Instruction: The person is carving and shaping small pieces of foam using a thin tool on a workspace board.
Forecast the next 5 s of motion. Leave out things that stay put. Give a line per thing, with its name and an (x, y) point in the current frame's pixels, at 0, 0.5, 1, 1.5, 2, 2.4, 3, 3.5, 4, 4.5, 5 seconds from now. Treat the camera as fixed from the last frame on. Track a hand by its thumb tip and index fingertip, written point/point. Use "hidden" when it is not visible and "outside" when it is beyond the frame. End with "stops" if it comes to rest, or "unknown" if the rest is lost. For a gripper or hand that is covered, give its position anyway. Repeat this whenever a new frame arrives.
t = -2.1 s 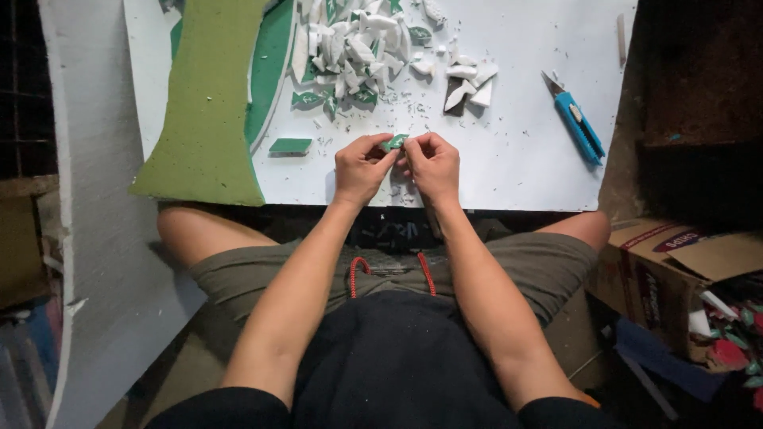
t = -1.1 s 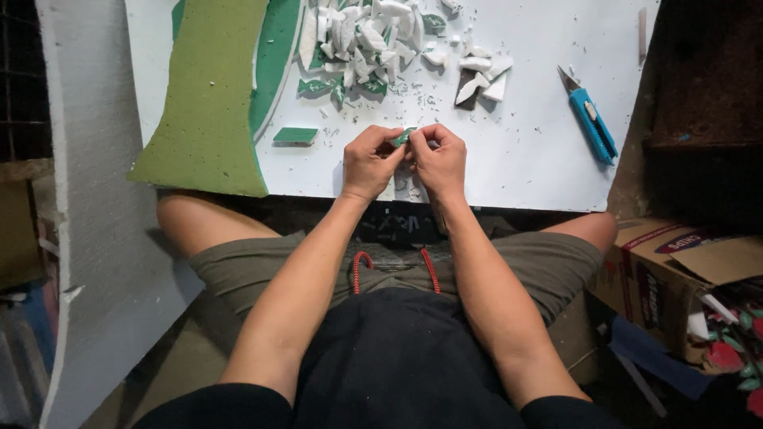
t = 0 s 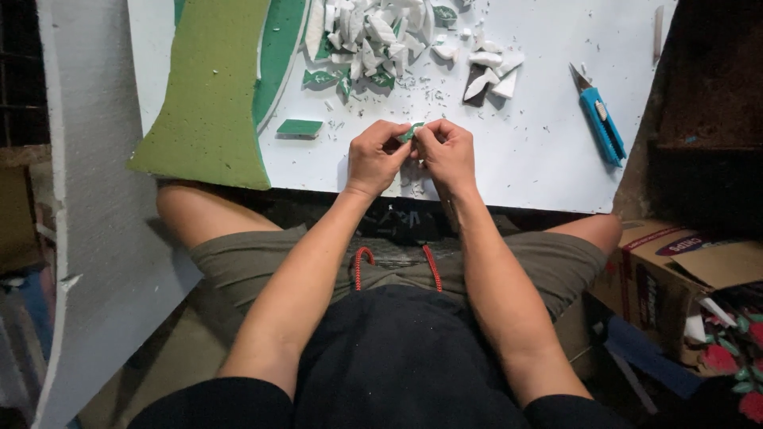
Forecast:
thin wooden-handled carving tool: (446, 205) (443, 206) (442, 207) (441, 207) (444, 204) (441, 186) (437, 179) stops
green and white foam leaf: (409, 133) (408, 133) (407, 134) (407, 135) (409, 135) (410, 133) (405, 129) (400, 122) (397, 114) (401, 109) (386, 72)
left hand: (413, 141)/(410, 129) (412, 141)/(409, 126) (412, 141)/(409, 126) (413, 142)/(410, 128) (413, 142)/(410, 130) (410, 141)/(406, 126) (412, 143)/(409, 118) (404, 135)/(402, 106) (401, 110)/(397, 102) (402, 116)/(394, 98) (386, 74)/(386, 71)
right hand: (419, 132)/(417, 139) (424, 130)/(421, 137) (423, 128)/(420, 137) (423, 129)/(419, 138) (423, 131)/(419, 138) (432, 130)/(429, 136) (436, 121)/(435, 125) (439, 121)/(438, 126) (433, 125)/(433, 129) stops

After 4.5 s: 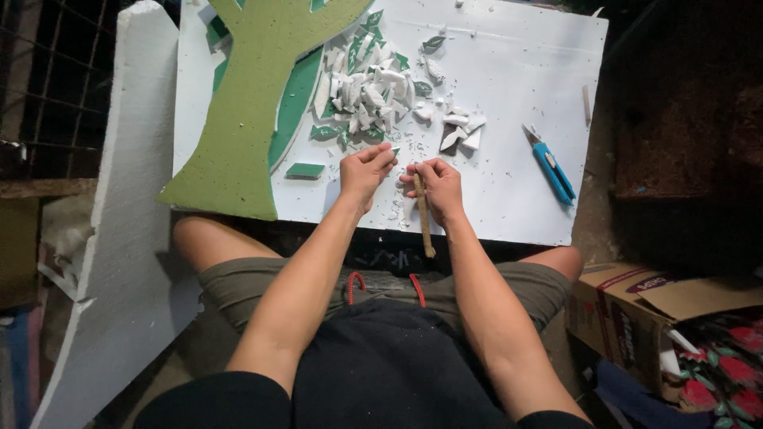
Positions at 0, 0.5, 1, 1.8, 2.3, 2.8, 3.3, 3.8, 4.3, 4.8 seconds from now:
green and white foam leaf: (392, 153) (379, 120) hidden hidden hidden hidden hidden hidden hidden hidden
green foam leaf with carved veins: (422, 89) (422, 89) (422, 89) (422, 89) (422, 89) (422, 89) (422, 89) (431, 84) (442, 77) (418, 71)
white foam leaf piece: (423, 113) (423, 113) (423, 113) (423, 113) (423, 113) (423, 113) (423, 113) (427, 90) (431, 62) (414, 76)
green and white foam leaf: (434, 70) (434, 70) (434, 70) (434, 70) (433, 56) (432, 42) (431, 28) (420, 29) (409, 31) (409, 31)
left hand: (393, 157)/(386, 144) (380, 122)/(380, 121) (439, 105)/(447, 93) (449, 121)/(455, 105) (444, 55)/(434, 56) (422, 73)/(417, 66) (424, 40)/(416, 32) (428, 116)/(436, 98) (448, 61)/(450, 71) (398, 47)/(375, 31)
right hand: (418, 164)/(419, 169) (417, 164)/(417, 168) (419, 163)/(421, 168) (431, 164)/(433, 166) (432, 164)/(428, 162) (434, 162)/(430, 161) stops

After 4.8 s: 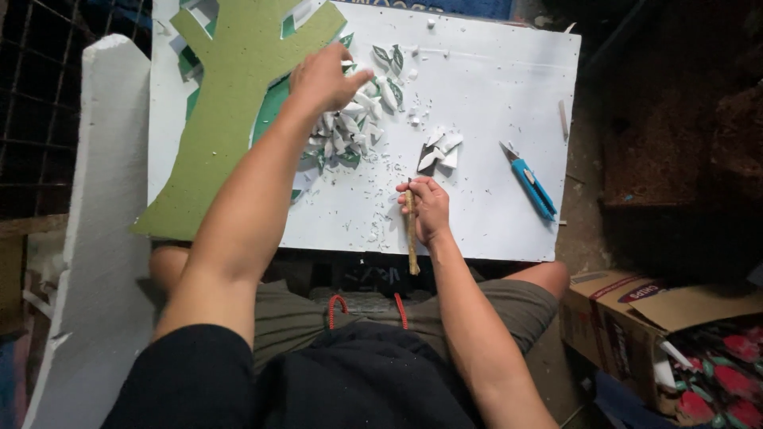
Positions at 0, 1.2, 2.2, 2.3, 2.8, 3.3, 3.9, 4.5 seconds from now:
thin wooden-handled carving tool: (411, 229) (409, 255) (404, 258) (405, 258) (402, 257) (403, 258) stops
left hand: (368, 76)/(345, 60) (370, 193)/(372, 192) stops
right hand: (415, 184)/(413, 182) (385, 196)/(386, 200) (383, 199)/(386, 202) (384, 199)/(384, 202) (383, 196)/(384, 200) (383, 198)/(384, 201) (382, 201)/(381, 201) (382, 204)/(380, 206)

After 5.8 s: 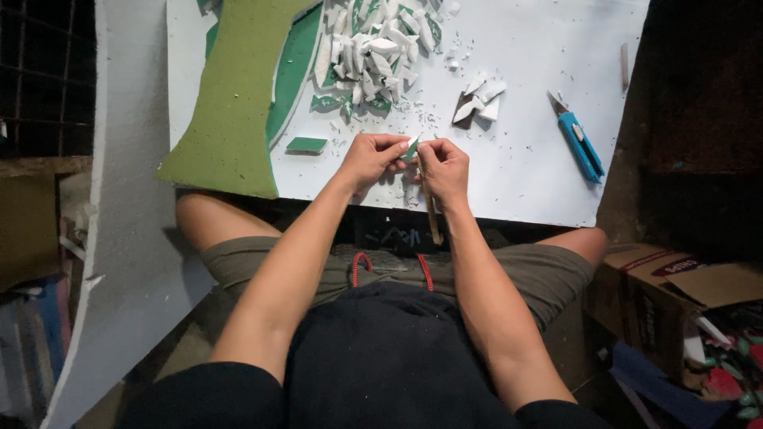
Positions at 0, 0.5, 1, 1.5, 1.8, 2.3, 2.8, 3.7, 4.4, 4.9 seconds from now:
thin wooden-handled carving tool: (430, 206) (432, 207) (440, 212) (439, 212) (434, 211) (435, 212) (437, 213) (434, 198) (428, 188) (421, 193)
green and white foam leaf: (411, 149) (411, 151) (410, 150) (410, 149) (411, 149) (411, 150) (411, 149) (405, 146) (401, 139) (402, 136)

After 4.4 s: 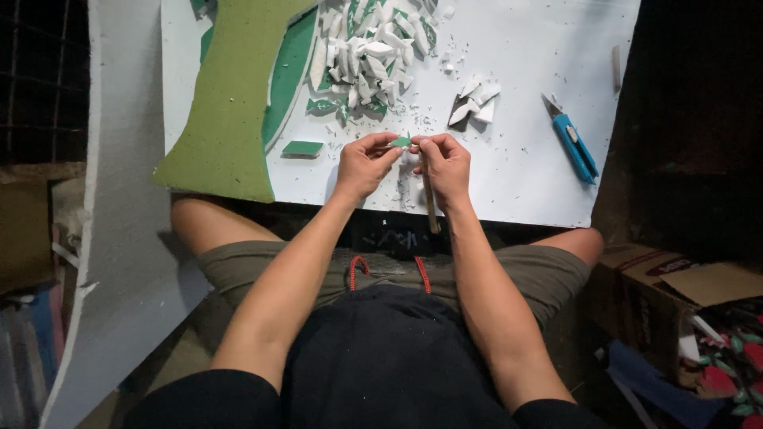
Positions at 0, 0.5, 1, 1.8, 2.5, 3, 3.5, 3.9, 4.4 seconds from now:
right hand: (423, 141)/(420, 145) (412, 141)/(412, 146) (412, 138)/(411, 145) (411, 138)/(409, 146) (412, 139)/(409, 146) (411, 140)/(409, 148) stops

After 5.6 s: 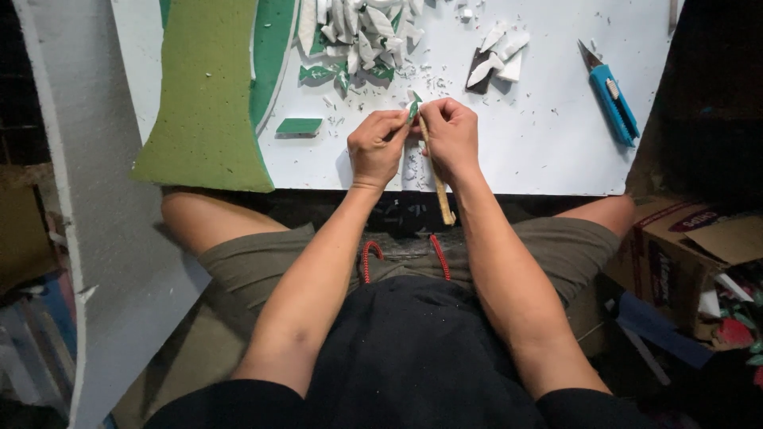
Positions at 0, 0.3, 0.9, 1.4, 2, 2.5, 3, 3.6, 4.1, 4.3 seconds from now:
thin wooden-handled carving tool: (435, 170) (436, 172) (438, 172) (450, 168) (443, 179) (440, 186) (441, 187) (441, 189) (449, 184) (451, 184)
left hand: (411, 118)/(410, 121) (410, 117)/(411, 121) (410, 118)/(410, 123) (411, 114)/(409, 107) (403, 116)/(398, 95) (394, 104)/(400, 97) (414, 123)/(399, 89) (405, 112)/(402, 91) (409, 131)/(399, 89) (407, 132)/(403, 96)
right hand: (423, 109)/(421, 116) (421, 113)/(418, 120) (423, 110)/(420, 118) (442, 107)/(440, 111) (439, 114)/(438, 124) (435, 123)/(434, 133) (432, 126)/(432, 135) (431, 125)/(431, 135) (425, 117)/(426, 122) (415, 115)/(417, 121)

